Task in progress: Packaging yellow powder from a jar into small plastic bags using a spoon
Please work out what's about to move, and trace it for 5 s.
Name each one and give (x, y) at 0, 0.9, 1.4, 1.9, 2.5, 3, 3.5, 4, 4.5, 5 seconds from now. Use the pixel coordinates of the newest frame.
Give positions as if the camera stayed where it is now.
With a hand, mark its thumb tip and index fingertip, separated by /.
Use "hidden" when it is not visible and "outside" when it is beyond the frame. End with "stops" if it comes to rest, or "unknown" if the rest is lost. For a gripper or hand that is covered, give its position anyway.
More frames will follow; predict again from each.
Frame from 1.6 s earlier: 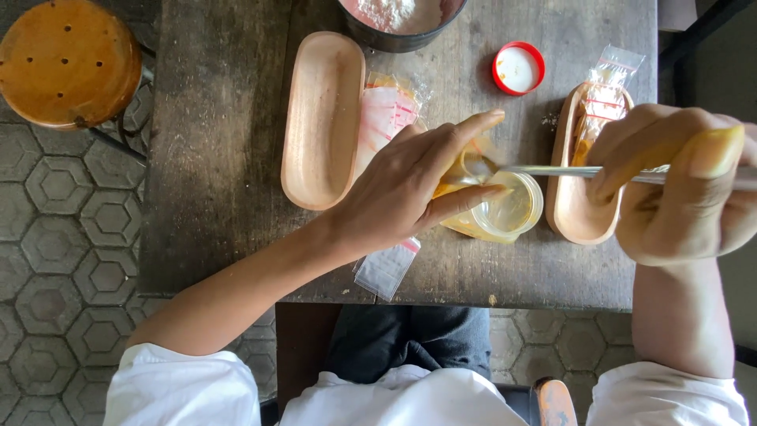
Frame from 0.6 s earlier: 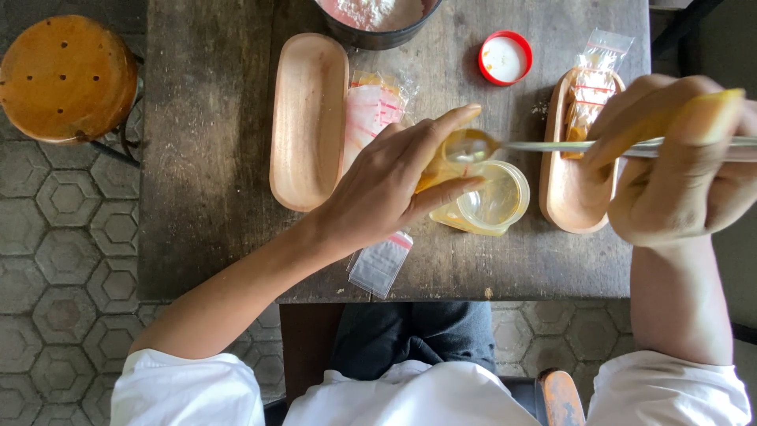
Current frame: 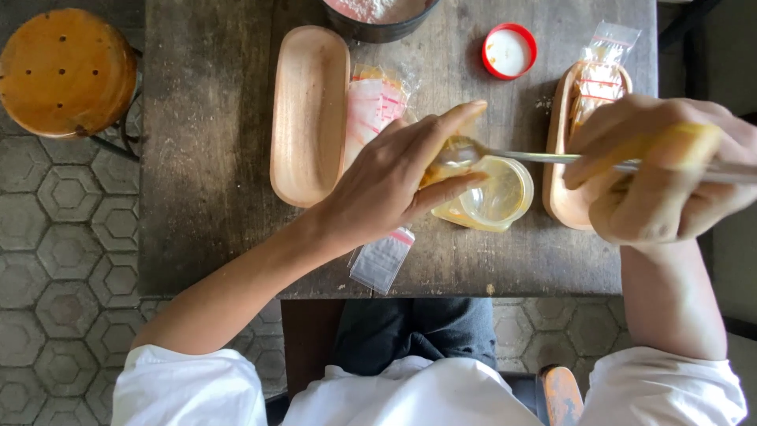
metal spoon: (554, 159) (554, 166) (582, 183) (566, 179) (571, 163) (579, 173) (591, 170) (606, 159) (674, 106) (592, 148)
small zip bag with yellow powder: (442, 166) (441, 170) (439, 169) (440, 163) (445, 172) (446, 171) (447, 159) (458, 171) (466, 164) (450, 158)
left hand: (480, 184)/(478, 108) (476, 183)/(487, 121) (474, 176)/(490, 130) (473, 179)/(484, 120) (469, 191)/(498, 125) (470, 178)/(496, 124) (465, 166)/(491, 114) (481, 186)/(499, 123) (469, 187)/(488, 124) (454, 164)/(473, 115)
right hand: (670, 114)/(620, 194) (706, 140)/(601, 186) (732, 179)/(623, 204) (683, 169)/(586, 202) (700, 123)/(650, 147) (691, 142)/(631, 162) (730, 153)/(694, 156) (743, 134)/(663, 164) outside/(736, 105) (705, 60)/(645, 134)

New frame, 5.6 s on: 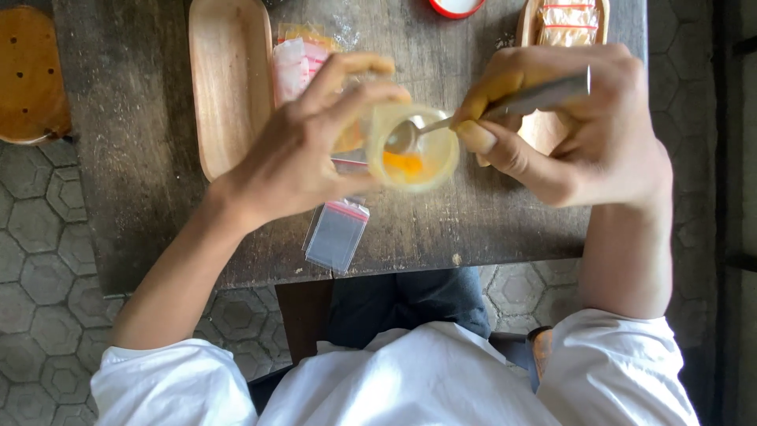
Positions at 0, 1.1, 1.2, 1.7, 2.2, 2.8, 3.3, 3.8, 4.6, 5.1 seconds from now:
metal spoon: (455, 121) (392, 97) (397, 96) (397, 88) (394, 84) (395, 77) (385, 67) (386, 71) (399, 81) (394, 81)
small zip bag with yellow powder: (349, 136) (266, 109) (265, 111) (261, 123) (262, 112) (283, 109) (288, 103) (299, 95) (262, 86) (255, 112)
clear plastic jar: (410, 147) (349, 42) (350, 42) (351, 68) (355, 57) (354, 41) (353, 36) (358, 29) (364, 41) (358, 54)
left hand: (391, 183)/(400, 99) (237, 28)/(303, 4) (242, 22)/(298, 5) (336, 91)/(323, 101) (309, 59)/(313, 68) (332, 30)/(310, 25) (352, 47)/(313, 7) (312, 44)/(321, 7) (289, 29)/(336, 21) (281, 50)/(326, 63)
right hand: (459, 127)/(463, 120) (416, 136)/(410, 116) (426, 135)/(417, 124) (434, 157)/(429, 127) (432, 145)/(423, 130) (425, 109)/(412, 92) (419, 94)/(400, 83) (419, 92)/(401, 79) (409, 114)/(395, 94) (425, 132)/(418, 117)

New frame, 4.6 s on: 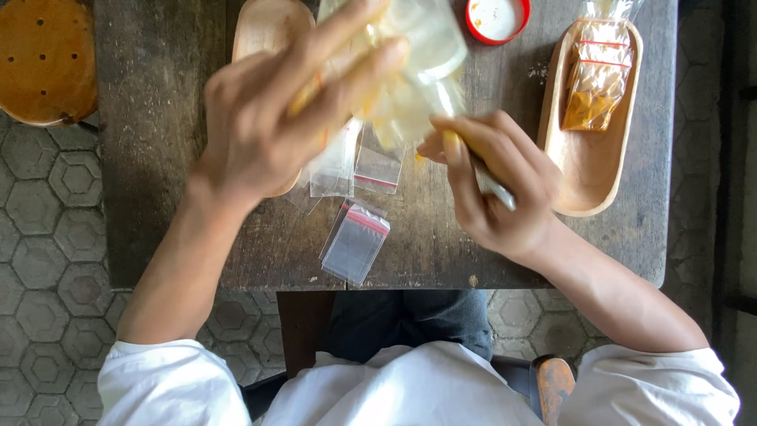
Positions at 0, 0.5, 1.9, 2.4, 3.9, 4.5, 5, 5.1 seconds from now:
metal spoon: (444, 106) (437, 106) (658, 100) (645, 79) (551, 110) (490, 142) (463, 165) (461, 171)
small zip bag with yellow powder: (307, 101) (299, 126) (410, 142) (384, 117) (383, 147) (398, 144) (392, 151) (389, 150)
clear plastic jar: (412, 65) (407, 78) (475, 130) (481, 147) stops
left hand: (339, 48)/(391, 45) (329, 67)/(378, 85) (476, 186)/(459, 96) (439, 185)/(433, 62) (423, 180)/(404, 50) (424, 178)/(412, 64) (425, 184)/(413, 69) (426, 186)/(414, 71)
right hand: (451, 140)/(437, 119) (464, 159)/(456, 143) outside/(689, 106) outside/(695, 79) (722, 51)/(621, 118) (564, 122)/(535, 67) (544, 155)/(487, 167) (532, 167)/(487, 179)

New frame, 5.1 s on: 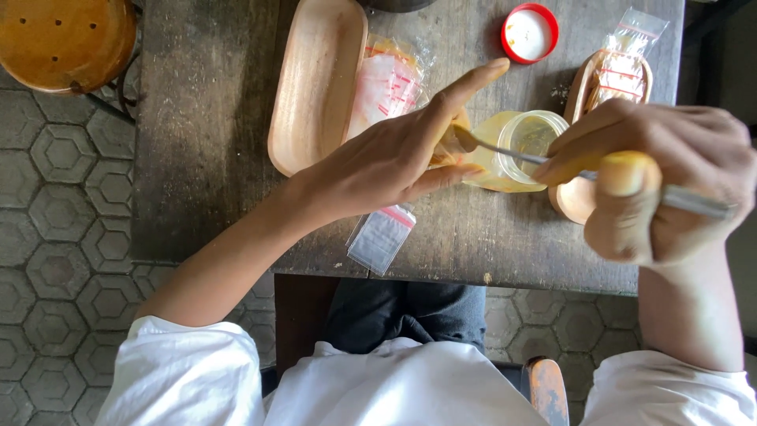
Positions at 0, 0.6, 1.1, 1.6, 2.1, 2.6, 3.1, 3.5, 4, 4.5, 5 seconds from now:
metal spoon: (538, 160) (537, 144) (627, 101) (541, 143) (536, 140) (531, 137) (516, 133) (510, 130) (514, 118) (541, 118) (538, 139)
small zip bag with yellow powder: (450, 142) (448, 140) (437, 134) (457, 151) (417, 127) (413, 135) (402, 141) (398, 128) (397, 131) (390, 131) (406, 116)
clear plastic jar: (517, 151) (517, 151) (517, 151) (501, 153) (481, 90) (471, 88) (465, 85) (476, 94) (464, 83) (460, 75) (473, 99)
left hand: (475, 179)/(490, 72) (476, 176)/(489, 70) (484, 216)/(483, 72) (491, 185)/(504, 108) (471, 134)/(466, 67) (466, 110)/(465, 68) (431, 83)/(456, 80) (424, 93)/(458, 109) (445, 81)/(444, 73) (418, 67)/(450, 64) (457, 142)/(461, 52)
right hand: (623, 155)/(550, 172) (661, 119)/(555, 149) (708, 66)/(679, 106) (557, 133)/(570, 150) (545, 224)/(534, 185) (540, 185)/(528, 156) (534, 172)/(532, 147) (519, 183)/(526, 157) (540, 159)/(524, 142) (579, 148)/(564, 137) (567, 158)/(549, 151)

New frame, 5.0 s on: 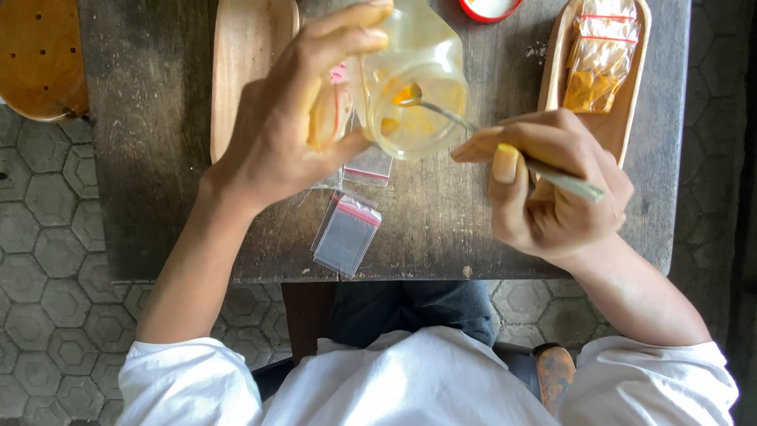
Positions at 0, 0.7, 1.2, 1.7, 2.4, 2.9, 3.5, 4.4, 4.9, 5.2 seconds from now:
metal spoon: (473, 128) (460, 124) (456, 113) (461, 109) (473, 116) (455, 113) (455, 118) (551, 96) (637, 65) (634, 53)
small zip bag with yellow powder: (329, 116) (349, 136) (356, 134) (326, 109) (336, 128) (355, 127) (323, 123) (349, 107) (394, 92) (357, 77)
clear plastic jar: (414, 83) (417, 80) (421, 66) (414, 68) (418, 100) (415, 69) (413, 75) (423, 57) (465, 88) (458, 85)
left hand: (401, 134)/(369, 35) (335, 79)/(405, 57) (352, 77)/(407, 66) (367, 57)/(384, 70) (402, 136)/(387, 42) (360, 81)/(398, 47) (371, 75)/(387, 92) (415, 100)/(387, 25) (455, 152)/(452, 41) (431, 134)/outside
right hand: (505, 149)/(492, 139) (486, 145)/(482, 137) (474, 145)/(473, 126) (477, 150)/(469, 128) (514, 127)/(498, 129) (482, 130)/(472, 124) (479, 163)/(474, 139) (654, 114)/(584, 133) outside/(706, 67) outside/(716, 51)

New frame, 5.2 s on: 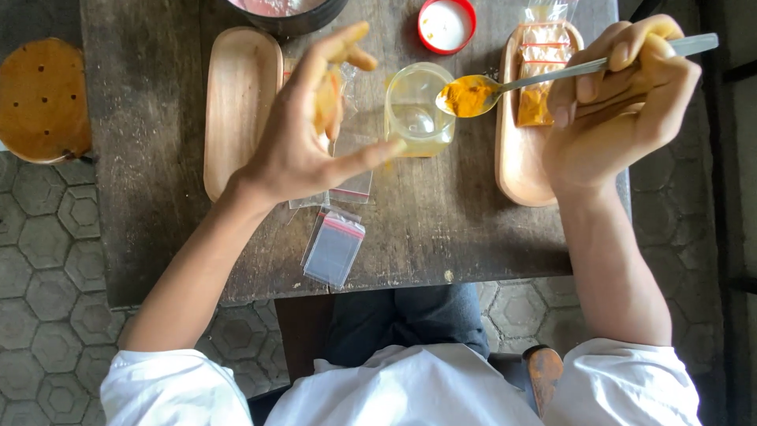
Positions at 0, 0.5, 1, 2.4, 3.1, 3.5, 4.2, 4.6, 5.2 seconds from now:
metal spoon: (556, 75) (552, 68) (516, 117) (387, 214) (433, 196) (443, 190) (447, 194) (432, 214) (533, 162)
small zip bag with yellow powder: (328, 106) (339, 120) (383, 182) (374, 186) (376, 194) (379, 195) (387, 199) (384, 215) (397, 213)
left hand: (395, 151)/(363, 35) (373, 145)/(358, 47) (415, 209)/(385, 98) (412, 208)/(378, 99) (410, 215)/(386, 109) (415, 220)/(392, 113) (421, 227)/(401, 120) (422, 250)/(408, 131) (386, 247)/(429, 165)
right hand: (664, 45)/(618, 69) (651, 40)/(609, 63) (610, 72)/(578, 95) (444, 310)/(446, 270) (478, 190)/(463, 193) (506, 178)/(478, 190) (512, 192)/(481, 196) (482, 192)/(458, 205) (624, 119)/(574, 121)

